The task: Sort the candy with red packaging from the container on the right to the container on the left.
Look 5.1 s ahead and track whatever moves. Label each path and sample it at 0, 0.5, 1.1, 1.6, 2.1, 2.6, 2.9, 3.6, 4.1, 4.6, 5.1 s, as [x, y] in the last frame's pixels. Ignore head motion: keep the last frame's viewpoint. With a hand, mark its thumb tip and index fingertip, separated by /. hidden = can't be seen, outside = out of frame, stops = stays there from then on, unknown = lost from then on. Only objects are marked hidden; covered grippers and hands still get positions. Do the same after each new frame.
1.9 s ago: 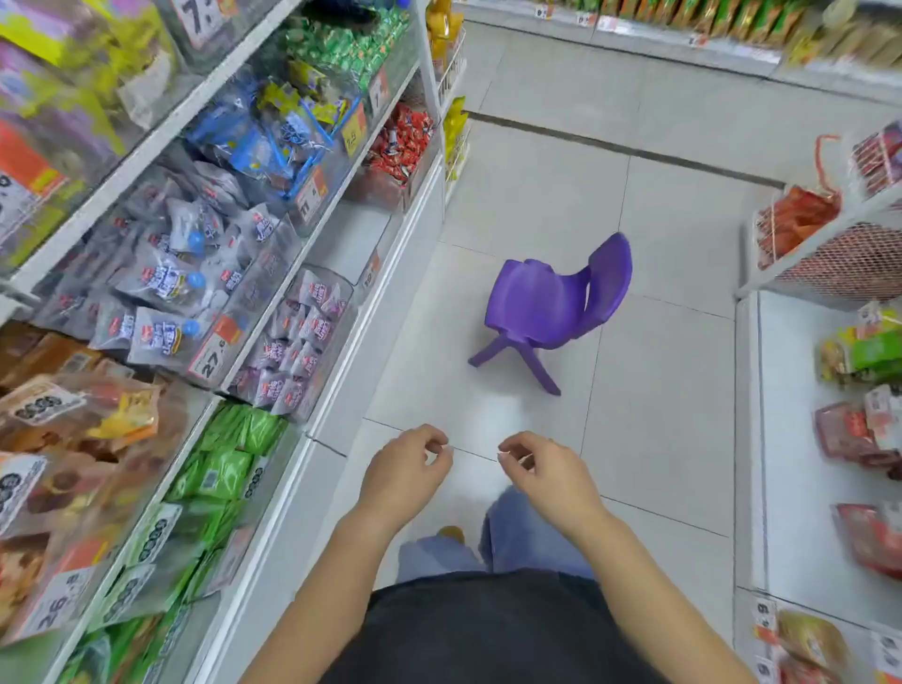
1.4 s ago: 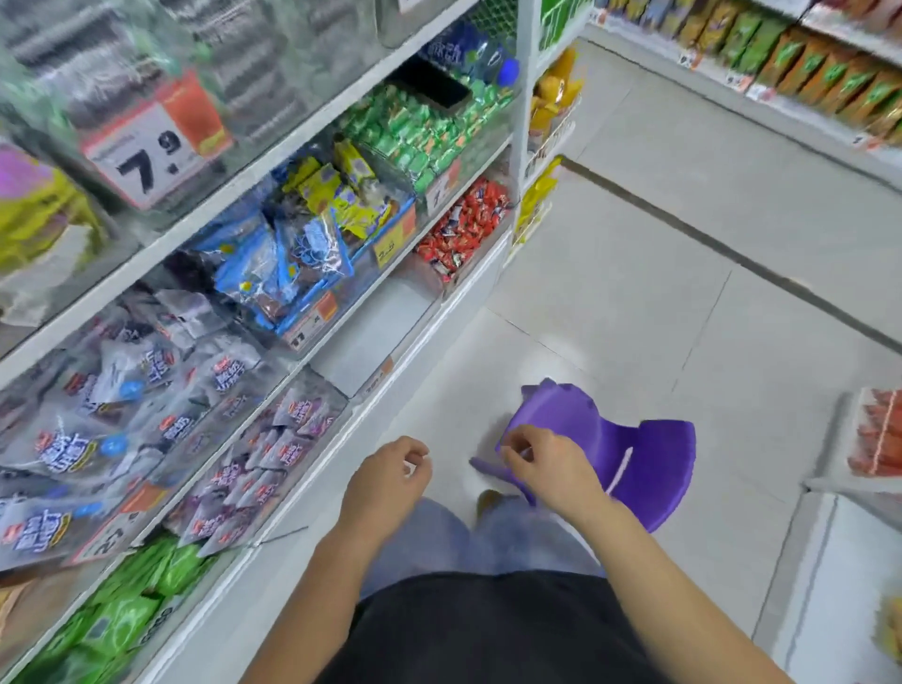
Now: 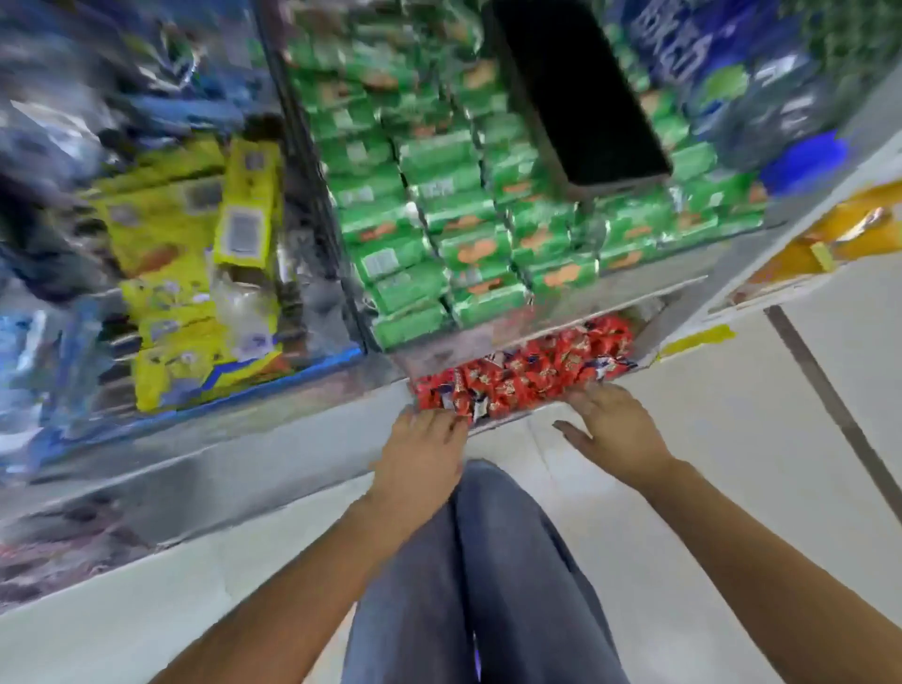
clear bin of mixed candy: [524, 369] [524, 369] [526, 360] [541, 384] [544, 421] [543, 430] [541, 418] stops
left hand: [446, 477]/[450, 440] [429, 445]/[439, 432] [433, 449]/[446, 437] [436, 467]/[451, 457] [469, 509]/[475, 501] [470, 514]/[470, 494] [564, 461]/[557, 408] [545, 422]/[556, 412] [550, 419]/[535, 403] [563, 427]/[546, 397] [531, 393]/[541, 363]
right hand: [559, 418]/[567, 403] [543, 404]/[556, 393] [539, 402]/[553, 396] [560, 408]/[574, 394] [573, 454]/[582, 448] [628, 451]/[629, 441] [577, 442]/[564, 403] [598, 400]/[592, 379] [623, 387]/[636, 408] [592, 422]/[590, 383] [580, 415]/[576, 382]

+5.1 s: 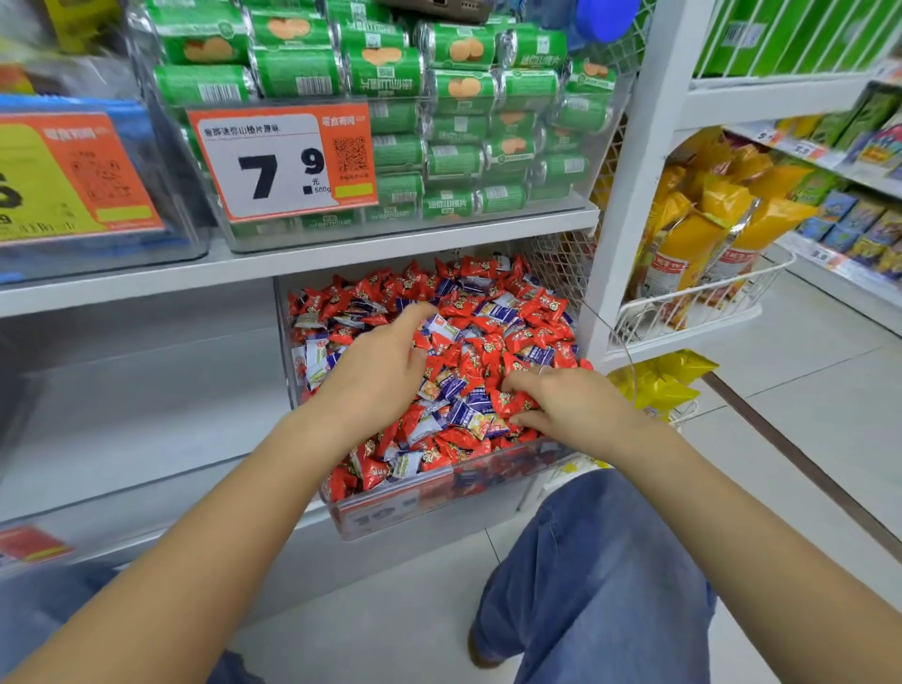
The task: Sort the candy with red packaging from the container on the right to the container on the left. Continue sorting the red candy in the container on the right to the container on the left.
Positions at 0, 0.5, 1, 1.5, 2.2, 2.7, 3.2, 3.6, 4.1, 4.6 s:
handful of red candies: hidden [488, 332] [478, 335] [409, 319] [140, 448] hidden hidden hidden hidden hidden
handful of red candies: [524, 401] [569, 355] [535, 368] [518, 357] [177, 444] hidden hidden hidden hidden hidden
left hand: [425, 343]/[437, 313] [484, 347]/[516, 317] [499, 369]/[485, 340] [428, 324]/[423, 305] [144, 419]/[155, 399] [209, 375]/[224, 361] [309, 371]/[277, 329] [307, 378]/[278, 328] [308, 378]/[287, 332] [421, 332]/[401, 299]
right hand: [504, 411]/[497, 375] [555, 360]/[564, 341] [504, 373]/[525, 341] [493, 353]/[496, 339] [166, 428]/[175, 361] [416, 367]/[407, 367] [377, 288]/[393, 277] [306, 333]/[314, 320] [406, 360]/[400, 331] [455, 343]/[450, 317]

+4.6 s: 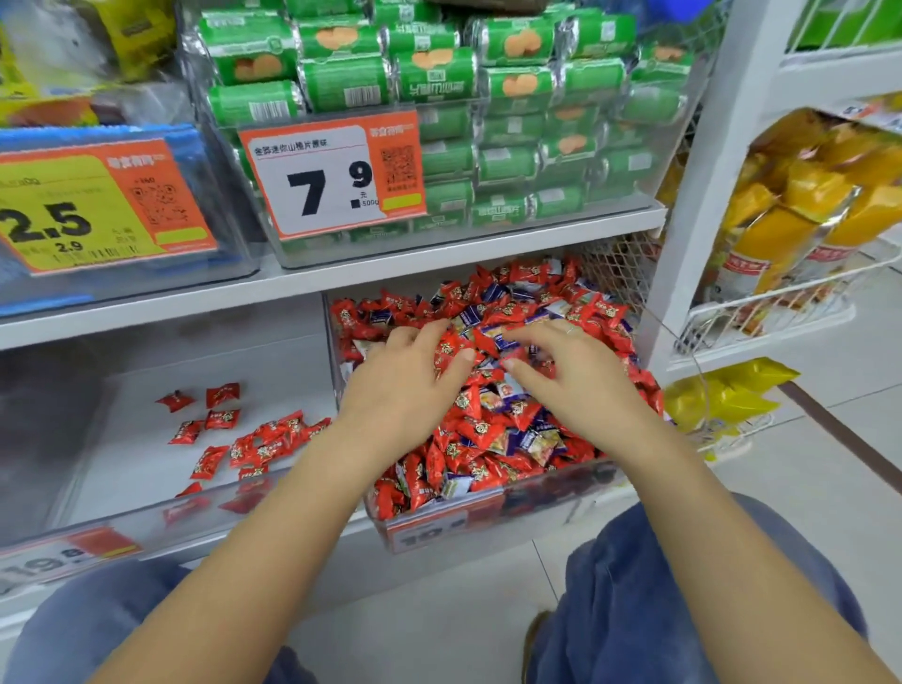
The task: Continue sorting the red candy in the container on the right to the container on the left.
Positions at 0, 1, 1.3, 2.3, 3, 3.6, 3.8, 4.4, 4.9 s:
handful of red candies: hidden [397, 339] [431, 368] [439, 355] [455, 402] [413, 371] [395, 374] [337, 397] [315, 409]
handful of red candies: hidden hidden [485, 330] [541, 401] [512, 456] [561, 384] [571, 379] [457, 457] [466, 418]
left hand: [469, 345]/[447, 309] [379, 355]/[398, 322] [429, 360]/[406, 349] [445, 359]/[446, 350] [464, 405]/[450, 384] [425, 376]/[414, 352] [405, 374]/[396, 354] [343, 397]/[341, 381] [320, 408]/[320, 392]
right hand: [505, 356]/[499, 328] [454, 363]/[450, 322] [470, 322]/[460, 307] [528, 412]/[526, 379] [467, 480]/[508, 452] [545, 387]/[542, 341] [549, 371]/[542, 348] [423, 486]/[403, 406] [436, 424]/[441, 410]

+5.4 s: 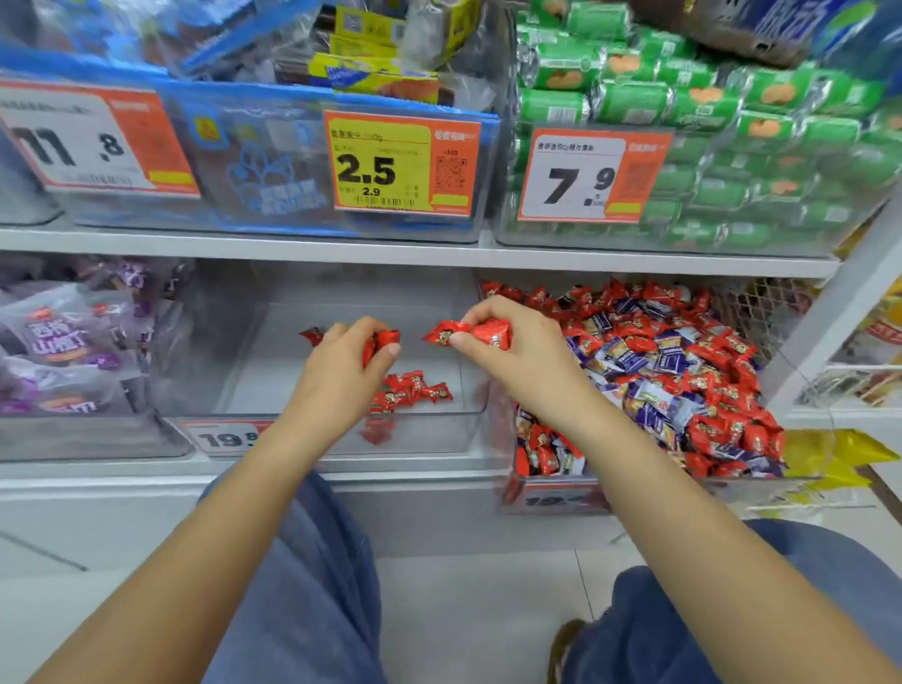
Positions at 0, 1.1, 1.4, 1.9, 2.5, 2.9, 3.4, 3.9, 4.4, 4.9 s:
handful of red candies: hidden hidden hidden hidden [604, 403] [584, 379] [597, 409] [611, 439] [603, 438] [585, 387]
handful of red candies: hidden hidden hidden hidden [702, 393] [673, 433] [678, 402] [705, 439] [687, 440] [623, 443]
left hand: [395, 342]/[389, 333] [519, 380]/[492, 336] [522, 381]/[498, 337] [549, 373]/[539, 323] [621, 424]/[615, 385] [601, 389]/[600, 375] [615, 387]/[604, 395] [619, 465]/[633, 414] [601, 441]/[616, 415] [592, 388]/[598, 365]
right hand: [451, 334]/[460, 331] [524, 432]/[498, 373] [577, 400]/[577, 386] [710, 383]/[700, 376] [686, 398]/[693, 383] [634, 429]/[637, 383] [649, 391]/[660, 396] [661, 446]/[648, 406] [668, 449]/[648, 433] [605, 470]/[622, 441]

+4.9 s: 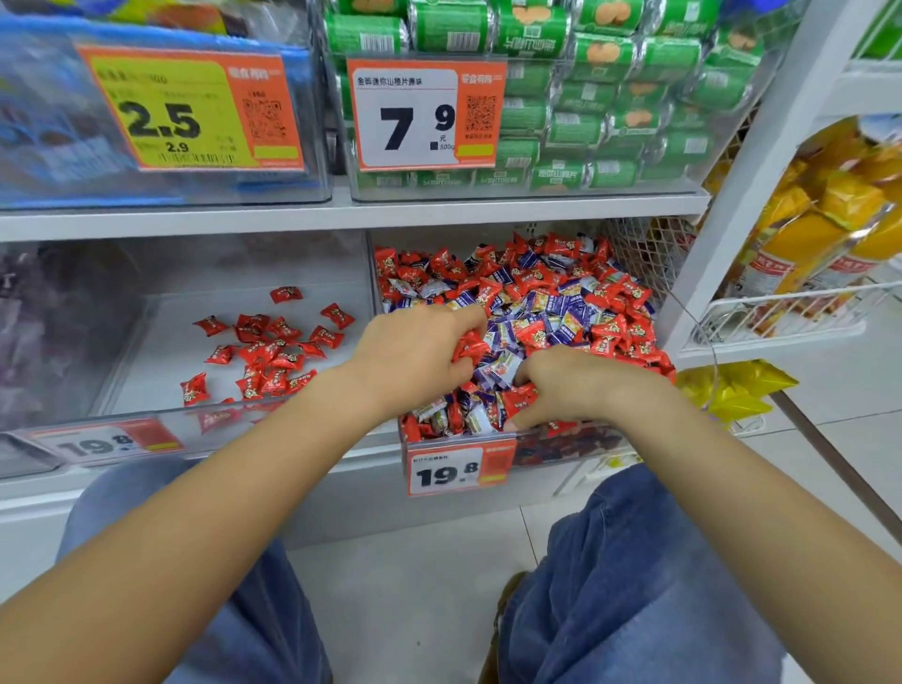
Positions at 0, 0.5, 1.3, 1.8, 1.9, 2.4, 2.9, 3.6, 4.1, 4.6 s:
handful of red candies: [469, 346] [447, 331] [241, 338] hidden hidden hidden hidden hidden hidden hidden
handful of red candies: [521, 398] [530, 384] [298, 315] hidden hidden hidden hidden hidden hidden hidden
handful of red candies: hidden hidden hidden hidden hidden hidden hidden hidden [473, 337] [444, 290]
handful of red candies: hidden hidden hidden hidden hidden hidden hidden hidden [530, 326] [583, 324]
left hand: [475, 346]/[482, 322] [455, 330]/[466, 306] [251, 310]/[238, 284] [420, 317]/[387, 284] [407, 329]/[375, 283] [397, 343]/[373, 278] [395, 340]/[376, 280] [517, 349]/[497, 278] [490, 352]/[490, 318] [442, 305]/[462, 294]
right hand: [502, 427]/[524, 397] [515, 401]/[514, 374] [273, 328]/[290, 287] [492, 344]/[480, 341] [494, 325]/[487, 312] [375, 230]/[385, 230] [441, 331]/[449, 333] [527, 352]/[524, 311] [522, 321]/[508, 299] [548, 306]/[556, 320]

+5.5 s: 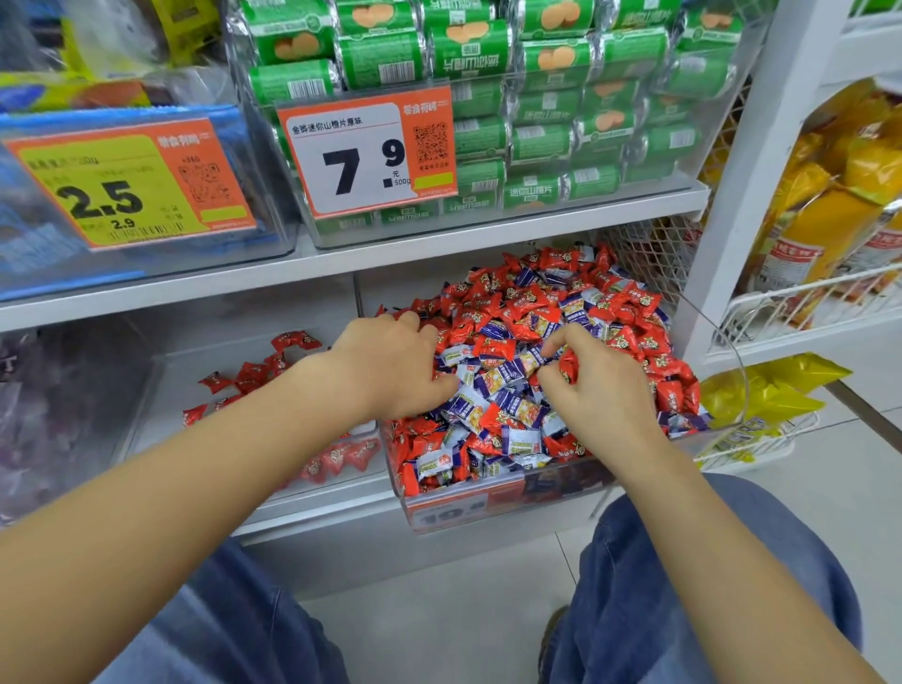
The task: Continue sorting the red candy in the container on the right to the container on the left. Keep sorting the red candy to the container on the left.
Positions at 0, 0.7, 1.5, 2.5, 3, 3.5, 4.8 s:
handful of red candies: [438, 348] [446, 342] [427, 319] [430, 383] hidden hidden hidden
handful of red candies: [565, 365] [565, 368] [570, 335] [500, 421] [582, 365] [657, 365] [607, 408]
left hand: [457, 365]/[423, 335] [487, 371]/[454, 346] [470, 311]/[446, 324] [452, 399]/[440, 381] unknown
right hand: [548, 361]/[546, 355] [546, 363]/[545, 360] [527, 336]/[548, 339] [469, 431]/[487, 395] [553, 364]/[543, 348] [614, 371]/[606, 360] [567, 412]/[578, 425]

